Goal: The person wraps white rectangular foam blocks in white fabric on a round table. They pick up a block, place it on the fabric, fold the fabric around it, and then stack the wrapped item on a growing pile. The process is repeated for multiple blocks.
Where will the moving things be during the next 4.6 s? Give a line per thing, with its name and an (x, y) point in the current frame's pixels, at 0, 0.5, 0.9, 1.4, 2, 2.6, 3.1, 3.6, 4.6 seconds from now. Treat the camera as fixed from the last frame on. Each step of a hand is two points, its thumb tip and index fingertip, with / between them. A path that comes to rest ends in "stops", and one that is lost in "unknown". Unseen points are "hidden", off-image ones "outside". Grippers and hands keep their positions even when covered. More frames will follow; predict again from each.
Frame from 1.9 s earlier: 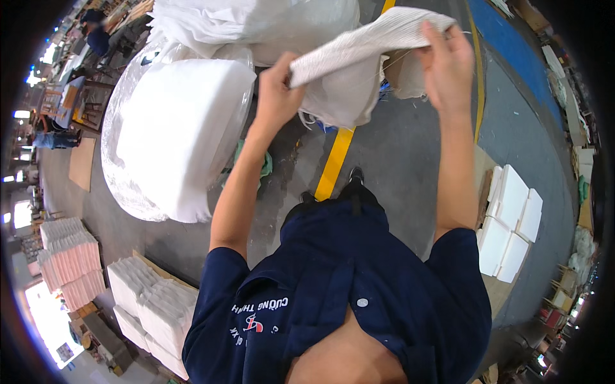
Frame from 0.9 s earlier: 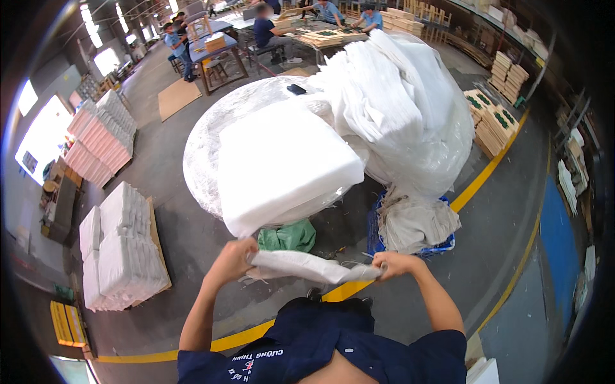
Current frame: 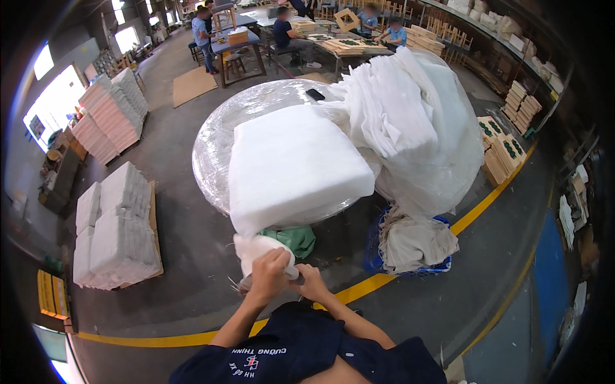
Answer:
beige fabric cushion cover: (259, 255) (291, 276) (318, 301) (321, 290) (325, 252) (345, 271) (372, 187) (270, 54) (296, 167)
left hand: (286, 267)/(283, 264) (220, 280)/(220, 280) (265, 288)/(272, 286) (269, 277)/(265, 268) (246, 239)/(252, 231) (248, 261)/(259, 255) (166, 232)/(168, 201) (158, 28)/(166, 20) (239, 220)/(243, 230)
right hand: (289, 286)/(292, 270) (335, 290)/(341, 284) (365, 322)/(371, 321) (383, 313)/(380, 314) (419, 252)/(409, 245) (433, 256)/(423, 250) (535, 198)/(529, 170) outside (375, 187)/(374, 186)

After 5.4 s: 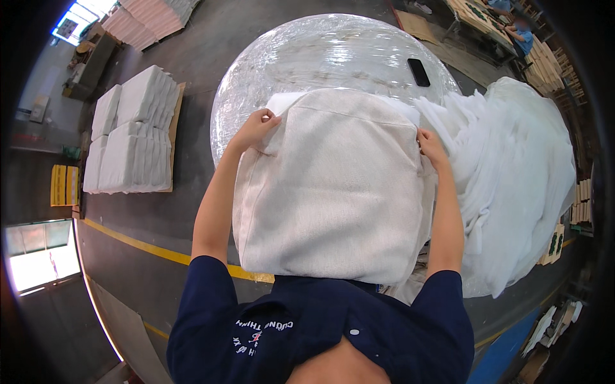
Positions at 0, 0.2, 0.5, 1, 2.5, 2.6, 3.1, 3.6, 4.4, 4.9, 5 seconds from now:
left hand: (282, 120)/(279, 124) (295, 107)/(294, 114) (284, 92)/(282, 98) (279, 111)/(280, 116) (343, 105)/(336, 108) (346, 101)/(337, 106) (325, 90)/(317, 98) (281, 95)/(287, 102) (264, 124)/(265, 137) (249, 142)/(257, 146) (249, 167)/(260, 170)
right hand: (413, 126)/(409, 136) (414, 128)/(410, 134) (417, 111)/(416, 115) (399, 114)/(397, 118) (349, 104)/(355, 109) (350, 101)/(356, 106) (396, 101)/(387, 111) (393, 126)/(393, 127) (404, 143)/(400, 148) (405, 164)/(399, 168) (414, 185)/(407, 186)

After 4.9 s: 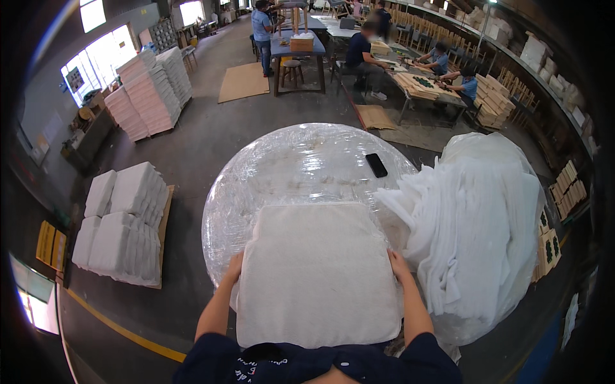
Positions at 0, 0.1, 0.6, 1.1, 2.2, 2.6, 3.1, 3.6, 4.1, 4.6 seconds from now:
beige fabric cushion cover: (318, 275) (324, 275) (320, 276) (328, 275) (322, 276) (323, 279) (323, 276) (323, 277) (319, 302) (315, 288)
left hand: (246, 244)/(252, 248) (247, 265)/(257, 268) (247, 277)/(255, 283) (250, 305)/(260, 316) (250, 327)/(252, 326) (307, 341)/(306, 321) (307, 269)/(302, 246) (293, 228)/(276, 212) (262, 313)/(243, 302) (248, 330)/(247, 325)
right hand: (385, 248)/(381, 252) (397, 264)/(391, 266) (392, 268)/(395, 262) (404, 299)/(398, 301) (401, 319)/(404, 318) (328, 334)/(331, 313) (350, 269)/(359, 248) (364, 221)/(380, 210) (336, 329)/(336, 310) (401, 314)/(413, 303)

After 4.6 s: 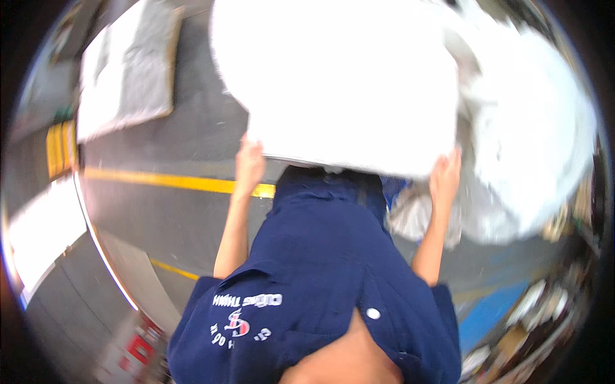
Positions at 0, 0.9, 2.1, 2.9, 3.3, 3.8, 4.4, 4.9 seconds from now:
beige fabric cushion cover: (352, 86) (358, 73) (367, 83) (184, 92) (223, 52) (177, 12) outside outside
left hand: (256, 138)/(255, 133) (308, 20)/(293, 19) (292, 30)/(286, 51) (136, 127)/(156, 113) (165, 50)/(181, 55) (127, 34)/(138, 35) (104, 1)/outside (114, 17)/(121, 7)
right hand: (443, 155)/(456, 149) (411, 43)/(429, 31) (461, 80)/(446, 82) (276, 23)/(276, 31) (294, 22)/(297, 33) outside unknown

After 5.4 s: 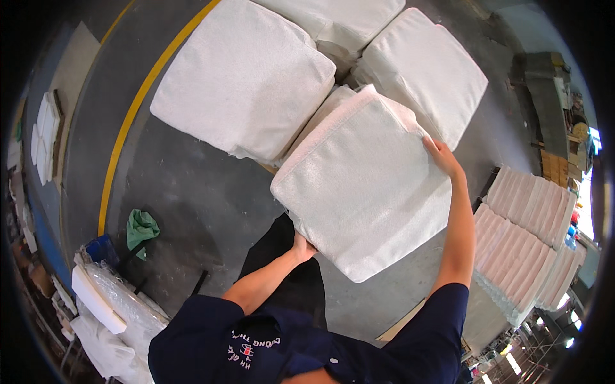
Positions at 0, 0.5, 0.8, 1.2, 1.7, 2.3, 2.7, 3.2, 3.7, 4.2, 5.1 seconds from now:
beige fabric cushion cover: (363, 182) (355, 163) (356, 162) (360, 163) (366, 168) (384, 176) stops
white notched foam block: (98, 300) (98, 300) (98, 300) (98, 300) (98, 300) (98, 300) (98, 300) (98, 300) (98, 300) (99, 300) (108, 314)
left hand: (303, 214)/(323, 219) (304, 205)/(304, 214) (318, 189)/(306, 200) (313, 183)/(304, 192) (325, 196)/(299, 188) (376, 376)/(384, 366) outside (176, 304)/(177, 297) (117, 298)/(119, 302) (122, 310)/(132, 309) (112, 303)/(117, 312)
right hand: (423, 138)/(422, 144) (382, 103)/(393, 100) (357, 101)/(376, 102) (341, 91)/(359, 92) (418, 121)/(426, 122) (381, 283)/(383, 278) (343, 233)/(341, 232) (211, 220)/(217, 221) (96, 187)/(99, 191) (77, 276)/(78, 269) (97, 294)/(102, 294)

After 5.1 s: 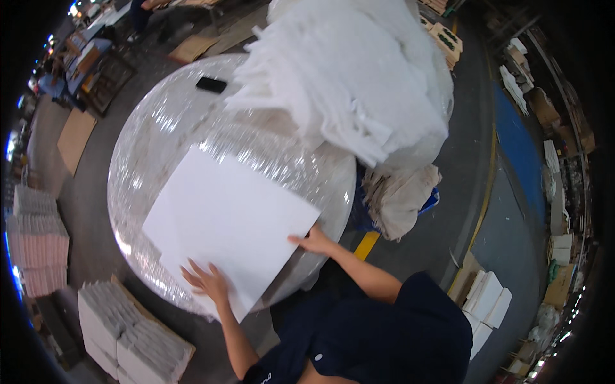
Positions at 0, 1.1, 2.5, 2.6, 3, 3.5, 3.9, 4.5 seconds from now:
white notched foam block: (229, 228) (230, 224) (211, 260) (211, 260) (211, 260) (211, 260) (211, 260) hidden
white batting sheet: hidden (353, 47) hidden hidden (396, 339) (381, 367) (362, 368) (360, 353)
left hand: (204, 264)/(183, 259) (275, 222)/(253, 217) (394, 200)/(395, 181) (413, 220)/(410, 192) (386, 322)/(343, 301) outside/(309, 382) (328, 369)/(309, 355) outside/(225, 383)
right hand: (287, 237)/(295, 219) outside unknown

